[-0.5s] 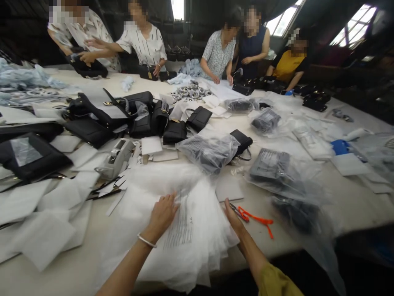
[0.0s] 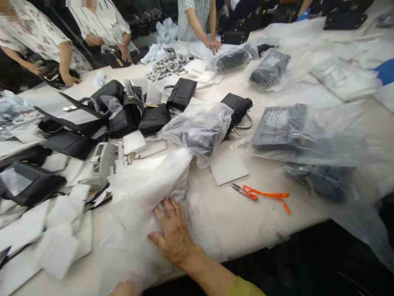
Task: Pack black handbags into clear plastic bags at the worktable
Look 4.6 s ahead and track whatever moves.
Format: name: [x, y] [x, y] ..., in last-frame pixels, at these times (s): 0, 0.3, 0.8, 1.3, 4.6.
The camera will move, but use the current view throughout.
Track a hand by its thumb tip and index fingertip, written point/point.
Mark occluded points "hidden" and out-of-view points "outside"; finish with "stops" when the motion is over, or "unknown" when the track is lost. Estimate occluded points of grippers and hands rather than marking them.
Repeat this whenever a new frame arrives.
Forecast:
stack of clear plastic bags: [154, 218] [159, 220] [163, 227] [137, 232] [107, 249]
right hand: [148, 240]/[152, 208] [204, 201]/[201, 192] [192, 199]/[190, 199] [189, 208]/[191, 201] [143, 235]/[135, 222]

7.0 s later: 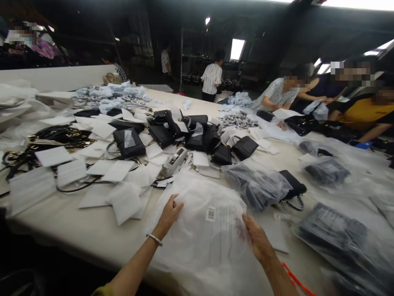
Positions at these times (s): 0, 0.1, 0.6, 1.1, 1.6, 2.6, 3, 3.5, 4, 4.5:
clear plastic bag with barcode: [206, 234] [204, 240] [198, 237] [187, 236] [176, 237] [197, 231] [197, 233] [200, 226] stops
left hand: [183, 202]/[181, 199] [180, 200]/[181, 200] [170, 201]/[174, 200] unknown
right hand: [243, 216]/[238, 217] [239, 224]/[237, 228] [229, 222]/[236, 217] [218, 204]/[219, 200] [212, 198]/[213, 194] [226, 255]/[223, 271] [240, 230]/[239, 231] [240, 207]/[239, 204] [206, 219]/[208, 203] [206, 222]/[208, 205]

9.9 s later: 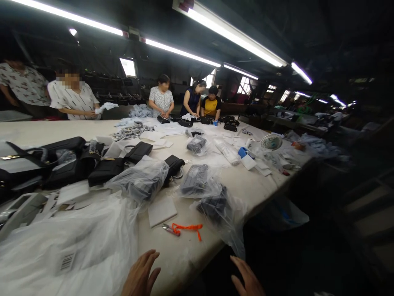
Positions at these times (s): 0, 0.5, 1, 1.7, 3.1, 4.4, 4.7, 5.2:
black handbag in clear plastic bag: [196, 180] [196, 180] [192, 182] [198, 182] [218, 150] [224, 167] [222, 168] [221, 170]
left hand: [159, 268]/[158, 255] [189, 234]/[187, 229] [204, 193]/[210, 202] [208, 194]/[207, 204] [208, 139]/[204, 143] [220, 170]/[219, 173] [212, 172]/[211, 173] [217, 171]/[214, 170]
right hand: [232, 268]/[228, 253] [226, 175]/[228, 177] [215, 169]/[213, 162] [227, 168]/[226, 168] [238, 132]/[237, 133] [245, 163]/[244, 169] [242, 160]/[240, 165] [239, 163]/[238, 169]

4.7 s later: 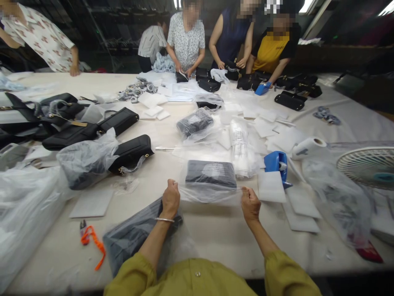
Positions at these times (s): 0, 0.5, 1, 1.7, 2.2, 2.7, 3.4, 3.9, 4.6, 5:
white foam square: [271, 187] [271, 187] [271, 187] [259, 180] [306, 201] [306, 201] [306, 201] hidden hidden hidden
left hand: [176, 183]/[176, 183] [184, 186]/[183, 180] [206, 190]/[205, 189] [200, 186]/[199, 187] [199, 186]/[198, 187] [200, 186]/[198, 187] [203, 190]/[204, 190] [206, 191]/[206, 189] [205, 190]/[205, 189] [203, 186]/[204, 187]
right hand: [244, 187]/[241, 189] [237, 188]/[235, 193] [237, 188]/[234, 193] [273, 181]/[271, 184] [284, 159]/[284, 159] [289, 178]/[286, 180] [238, 206]/[238, 210] [222, 189]/[222, 186] [242, 171]/[244, 168] [288, 177]/[291, 180]

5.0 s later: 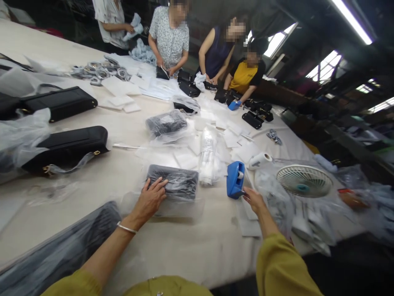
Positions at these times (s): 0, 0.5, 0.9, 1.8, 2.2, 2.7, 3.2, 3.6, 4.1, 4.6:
piece of clear tape: hidden [243, 193] [232, 205] hidden hidden hidden hidden hidden hidden hidden
piece of clear tape: hidden hidden hidden hidden hidden hidden [241, 184] [242, 199] [184, 202] hidden
left hand: [163, 194]/[165, 195] [164, 194]/[166, 194] [166, 194]/[167, 192] [166, 194]/[169, 191] [165, 200]/[166, 195] [145, 194]/[144, 196] [147, 191]/[142, 184] [148, 193]/[140, 193] [150, 196]/[142, 196] [149, 198]/[143, 198]
right hand: [243, 186]/[245, 189] [247, 191]/[248, 193] [228, 203]/[231, 206] [188, 183]/[188, 170] [183, 199]/[182, 171] [217, 175]/[219, 168] [242, 184]/[240, 185] [245, 195]/[245, 199] [187, 203]/[189, 206] [150, 196]/[153, 199]

